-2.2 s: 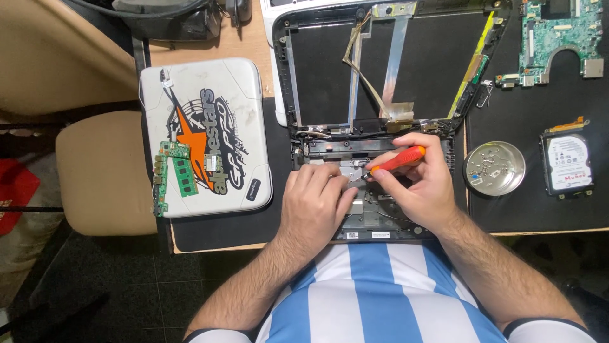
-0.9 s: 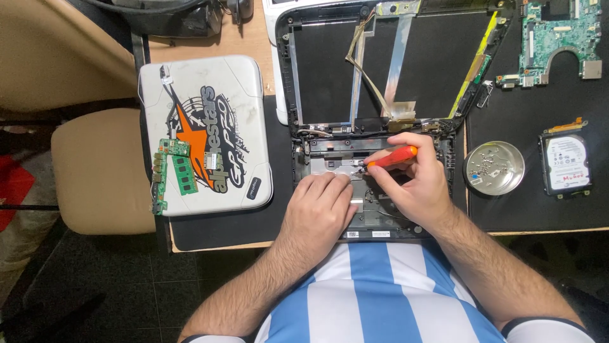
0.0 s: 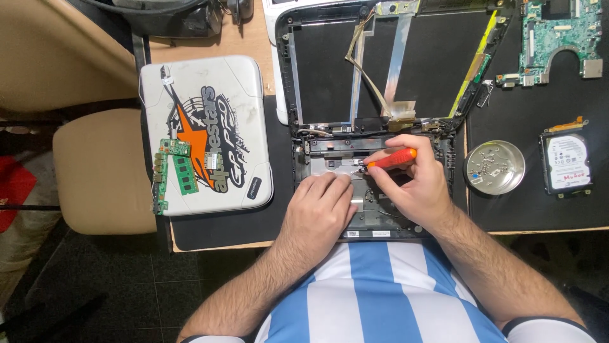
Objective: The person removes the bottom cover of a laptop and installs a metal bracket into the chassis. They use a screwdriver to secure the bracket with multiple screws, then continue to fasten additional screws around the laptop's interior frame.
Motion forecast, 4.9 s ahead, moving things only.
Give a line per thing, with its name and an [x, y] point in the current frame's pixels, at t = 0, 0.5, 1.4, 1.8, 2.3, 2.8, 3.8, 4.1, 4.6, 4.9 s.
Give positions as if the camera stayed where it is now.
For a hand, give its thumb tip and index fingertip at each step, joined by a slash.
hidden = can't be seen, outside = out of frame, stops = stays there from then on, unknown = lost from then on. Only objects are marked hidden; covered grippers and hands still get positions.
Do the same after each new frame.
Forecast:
right hand: [373, 169]/[390, 143] [372, 171]/[387, 145] [370, 180]/[366, 174] [370, 182]/[371, 176] [359, 179]/[367, 172] [362, 178]/[353, 171] [375, 179]/[368, 176] [374, 176]/[366, 171] [370, 176]/[366, 170] [377, 175]/[371, 169]

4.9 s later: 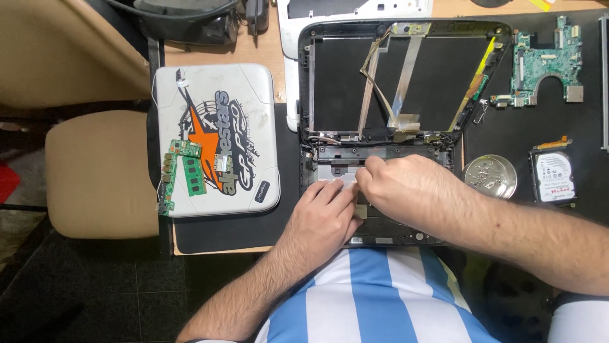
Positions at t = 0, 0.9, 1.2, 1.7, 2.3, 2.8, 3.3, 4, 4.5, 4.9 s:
orange-red screwdriver: hidden hidden hidden hidden hidden hidden [455, 242] [540, 185] [534, 183] [539, 185]
left hand: [361, 216]/[352, 200] [357, 214]/[350, 201] [358, 213]/[350, 201] [358, 212]/[351, 201] [358, 212]/[351, 199] [361, 216]/[357, 196] [368, 210]/[378, 186] [369, 211]/[375, 192] [320, 213]/[319, 212] [319, 215]/[319, 213]
right hand: [383, 182]/[377, 177] [375, 180]/[368, 174] [378, 185]/[366, 178] [380, 179]/[370, 175] [377, 179]/[370, 175] [386, 187]/[380, 175] [442, 244]/[447, 238] [520, 172]/[537, 176] [518, 169]/[533, 175] [524, 171]/[536, 178]

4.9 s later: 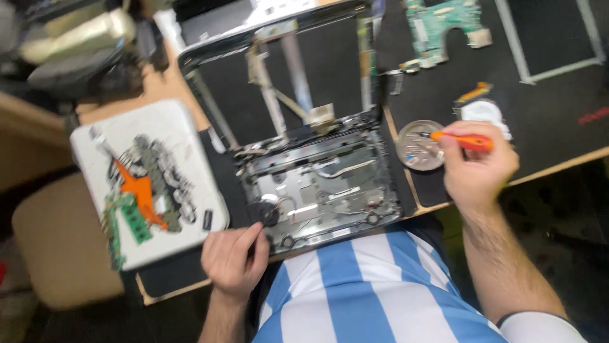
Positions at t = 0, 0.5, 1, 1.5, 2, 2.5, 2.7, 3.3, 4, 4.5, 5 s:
orange-red screwdriver: [461, 140] [297, 157] [272, 161] [275, 163] [274, 178] [262, 188] [261, 184] [261, 185] [248, 191] stops
left hand: [260, 229]/[259, 227] [259, 221]/[252, 226] [253, 205]/[240, 204] [251, 194]/[249, 200] [256, 197]/[253, 202] [258, 198]/[256, 202] [260, 197]/[256, 204] [262, 203]/[250, 203] [259, 220]/[256, 217] stops
right hand: [444, 130]/[455, 134] [289, 161]/[290, 156] [264, 171]/[264, 147] [267, 173]/[269, 151] [265, 186]/[263, 163] [261, 196]/[253, 176] [258, 199]/[249, 170] [262, 198]/[255, 169] [253, 197]/[240, 178] [253, 197]/[240, 181] [251, 198]/[238, 188]

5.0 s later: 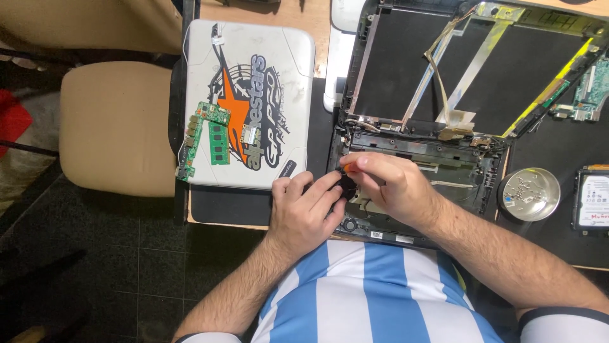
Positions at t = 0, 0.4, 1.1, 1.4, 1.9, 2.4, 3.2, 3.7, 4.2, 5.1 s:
orange-red screwdriver: [353, 167] [348, 172] [341, 172] [343, 172] [340, 169] [339, 169] [344, 164] [344, 166] [339, 171] hidden
right hand: [348, 171]/[357, 158] [348, 175]/[352, 169] [344, 174]/[333, 167] [344, 176]/[345, 172] [342, 174]/[336, 164] [342, 174]/[334, 164] [344, 167]/[340, 151] [345, 168]/[341, 157] [341, 174]/[333, 167] [353, 172]/[347, 170]

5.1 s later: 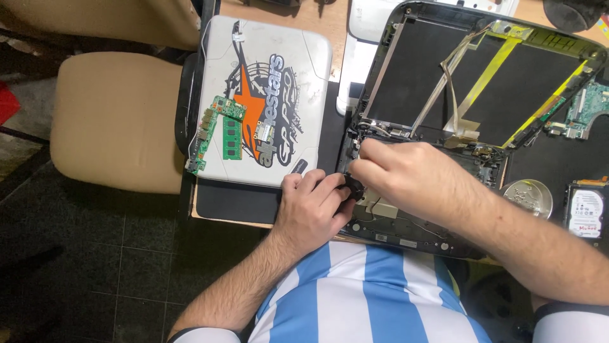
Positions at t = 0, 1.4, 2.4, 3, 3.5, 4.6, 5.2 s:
right hand: [366, 172]/[361, 170] [373, 177]/[373, 178] [370, 176]/[368, 174] [363, 179]/[361, 175] [365, 175]/[366, 171] stops

